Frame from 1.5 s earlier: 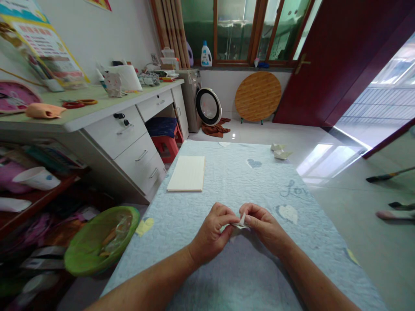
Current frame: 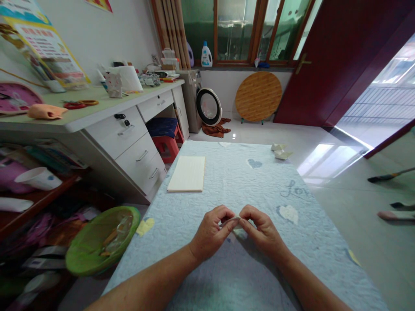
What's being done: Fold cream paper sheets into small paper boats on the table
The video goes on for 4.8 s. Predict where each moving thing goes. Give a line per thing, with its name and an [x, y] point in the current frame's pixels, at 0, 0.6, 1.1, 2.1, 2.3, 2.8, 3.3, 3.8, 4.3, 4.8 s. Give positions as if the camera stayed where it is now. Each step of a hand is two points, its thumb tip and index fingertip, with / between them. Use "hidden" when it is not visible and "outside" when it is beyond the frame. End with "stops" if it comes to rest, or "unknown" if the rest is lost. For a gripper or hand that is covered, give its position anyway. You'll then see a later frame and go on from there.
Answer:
small folded cream paper: [237, 225] [241, 225] [242, 225] [235, 212] [235, 215] [234, 220] stops
left hand: [239, 221]/[236, 226] [238, 220]/[235, 229] [235, 218]/[233, 227] [225, 214]/[231, 219] [224, 219]/[230, 223] [228, 231]/[234, 224] [233, 232]/[235, 225] [230, 227]/[235, 223] [231, 221]/[234, 221] [230, 219]/[234, 222]
right hand: [239, 219]/[242, 227] [245, 215]/[248, 223] [246, 211]/[249, 220] [249, 216]/[246, 219] [248, 223]/[242, 221] [240, 230]/[237, 225] [240, 227]/[239, 223] [240, 225]/[240, 224] [241, 226]/[238, 222] [239, 218]/[239, 224]

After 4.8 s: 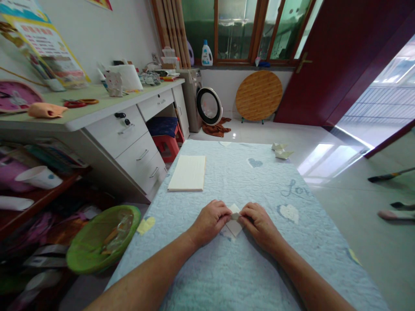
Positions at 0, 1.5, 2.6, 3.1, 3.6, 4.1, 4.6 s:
left hand: [230, 218]/[235, 221] [226, 218]/[225, 220] [225, 214]/[223, 217] [224, 213]/[221, 217] [224, 212]/[222, 215] [229, 226]/[233, 220] [224, 226]/[228, 221]
right hand: [240, 217]/[240, 223] [236, 218]/[237, 224] [243, 213]/[245, 220] [243, 213]/[245, 220] [243, 212]/[246, 220] [242, 212]/[246, 219] [242, 215]/[246, 213]

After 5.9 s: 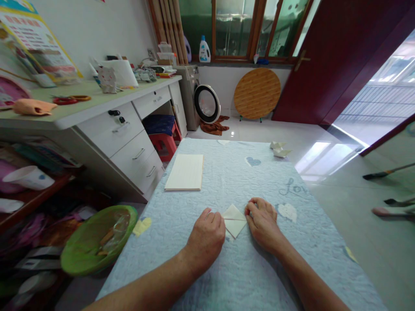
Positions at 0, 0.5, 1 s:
small folded cream paper: [234, 220] [233, 220] [235, 209]
left hand: [219, 225]/[222, 226] [223, 218]/[224, 218] [232, 214]/[225, 214]
right hand: [250, 215]/[246, 215] [241, 217]/[243, 219] [235, 221]/[238, 215]

